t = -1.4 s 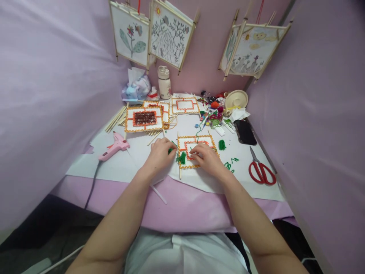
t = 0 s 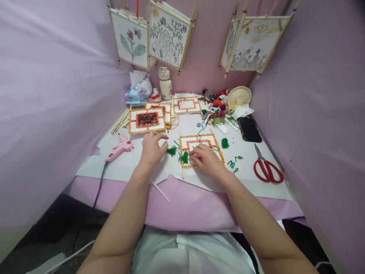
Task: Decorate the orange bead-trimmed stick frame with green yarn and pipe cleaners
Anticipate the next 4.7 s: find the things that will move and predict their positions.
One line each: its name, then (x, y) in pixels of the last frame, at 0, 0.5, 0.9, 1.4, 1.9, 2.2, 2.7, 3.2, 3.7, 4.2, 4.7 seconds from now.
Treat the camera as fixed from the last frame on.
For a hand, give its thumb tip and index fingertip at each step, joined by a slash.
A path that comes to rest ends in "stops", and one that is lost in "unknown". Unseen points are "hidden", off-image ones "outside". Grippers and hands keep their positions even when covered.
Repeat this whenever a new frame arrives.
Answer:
green yarn tassel: (172, 151) (175, 143) (172, 152) hidden hidden hidden (171, 150) stops
green yarn tassel: (184, 158) (184, 158) (184, 158) (189, 153) (188, 157) (190, 153) (191, 153) (191, 151) (192, 149) stops
left hand: (167, 142)/(170, 140) (171, 139)/(172, 139) (171, 136)/(170, 136) (189, 145)/(186, 147) (191, 147)/(187, 148) (192, 147)/(188, 148) (192, 146)/(196, 150) (194, 148)/(191, 157) (194, 149)/(188, 158) (194, 152)/(194, 157) (196, 150)/(195, 154)
right hand: (191, 156)/(190, 157) (191, 157)/(189, 159) (192, 148)/(189, 148) (189, 145)/(189, 147) (190, 145)/(190, 146) (193, 144)/(191, 145) (194, 144)/(193, 146) (192, 144)/(193, 147) (195, 143)/(190, 144) (204, 137)/(203, 139) (194, 143)/(194, 147)

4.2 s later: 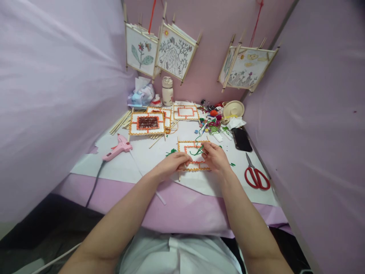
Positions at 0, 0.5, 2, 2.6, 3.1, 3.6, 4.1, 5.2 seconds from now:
red-handled scissors: (255, 174) (255, 174) (197, 175) (254, 168) (256, 176) stops
green yarn tassel: (191, 154) (192, 155) (181, 160) (181, 164) hidden hidden hidden hidden
left hand: (192, 155)/(192, 160) (195, 154)/(194, 158) (181, 147)/(184, 148) (186, 148)/(185, 150) (192, 152)/(191, 155) (192, 155)/(192, 158) (193, 153)/(194, 151) (193, 155)/(192, 154)
right hand: (203, 143)/(201, 145) (193, 148)/(193, 151) (201, 165)/(188, 177) (249, 171)/(253, 174) (214, 157)/(214, 151) (211, 142)/(211, 144) (204, 149)/(204, 152) (195, 156)/(193, 159)

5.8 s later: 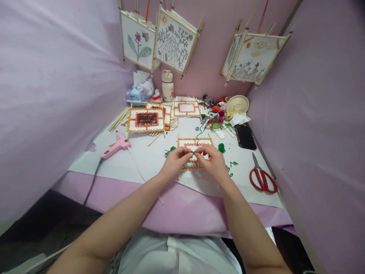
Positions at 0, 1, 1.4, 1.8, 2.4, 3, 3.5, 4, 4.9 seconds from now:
left hand: (194, 154)/(192, 155) (193, 156)/(194, 157) (192, 155)/(191, 157) (191, 153)/(191, 154) (190, 150)/(189, 151) (192, 152)/(191, 153) (191, 151)/(187, 148) (191, 155)/(190, 145) (190, 156)/(191, 157)

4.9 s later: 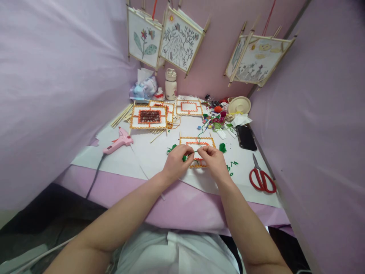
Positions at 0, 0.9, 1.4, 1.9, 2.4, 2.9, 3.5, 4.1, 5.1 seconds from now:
left hand: (192, 154)/(193, 154) (196, 156)/(197, 150) (195, 153)/(195, 155) (195, 154)/(195, 157) (192, 148)/(192, 150) (195, 149)/(192, 154) (191, 143)/(196, 153) (194, 154)/(197, 154) (195, 152)/(197, 156)
right hand: (199, 150)/(198, 154) (201, 148)/(200, 151) (204, 145)/(200, 146) (199, 148)/(198, 152) (196, 150)/(196, 154) (199, 149)/(196, 147) (199, 149)/(197, 154) (198, 150)/(197, 154) (201, 149)/(202, 154)

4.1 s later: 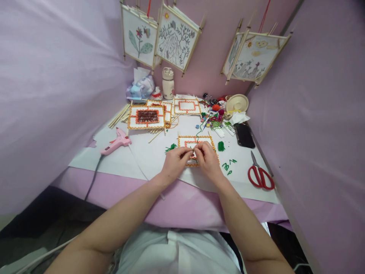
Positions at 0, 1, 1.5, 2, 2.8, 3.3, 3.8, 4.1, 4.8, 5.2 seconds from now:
long green yarn strand: (194, 151) (195, 152) (199, 149) (198, 143) stops
short green yarn piece: hidden hidden hidden (239, 171) (215, 154) (193, 158) (194, 153) stops
left hand: (192, 153)/(195, 153) (193, 151)/(196, 155) (197, 156)/(195, 163) (200, 159)/(199, 165) (184, 145)/(186, 145) (187, 149)/(189, 148) (190, 152)/(193, 152) (190, 151)/(193, 147) (193, 152)/(193, 153) (193, 152)/(193, 154)
right hand: (196, 149)/(195, 153) (200, 147)/(200, 153) (197, 148)/(198, 154) (240, 167)/(240, 172) (219, 157)/(216, 158) (197, 156)/(196, 159) (199, 156)/(198, 157) (198, 154)/(198, 155) (196, 153)/(193, 156) (199, 152)/(196, 154)

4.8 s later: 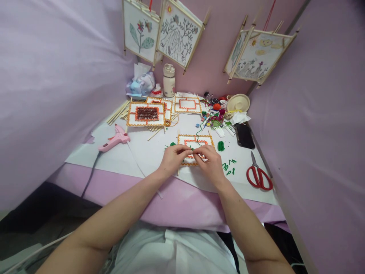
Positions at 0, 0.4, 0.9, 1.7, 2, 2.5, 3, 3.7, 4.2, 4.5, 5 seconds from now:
right hand: (196, 153)/(193, 155) (199, 151)/(196, 153) (198, 153)/(197, 152) (196, 153)/(195, 155) (198, 152)/(195, 153) (198, 154)/(197, 152) (197, 154)/(197, 155) (201, 152)/(200, 154) (198, 154)/(197, 156) (201, 154)/(199, 155) (202, 151)/(201, 154)

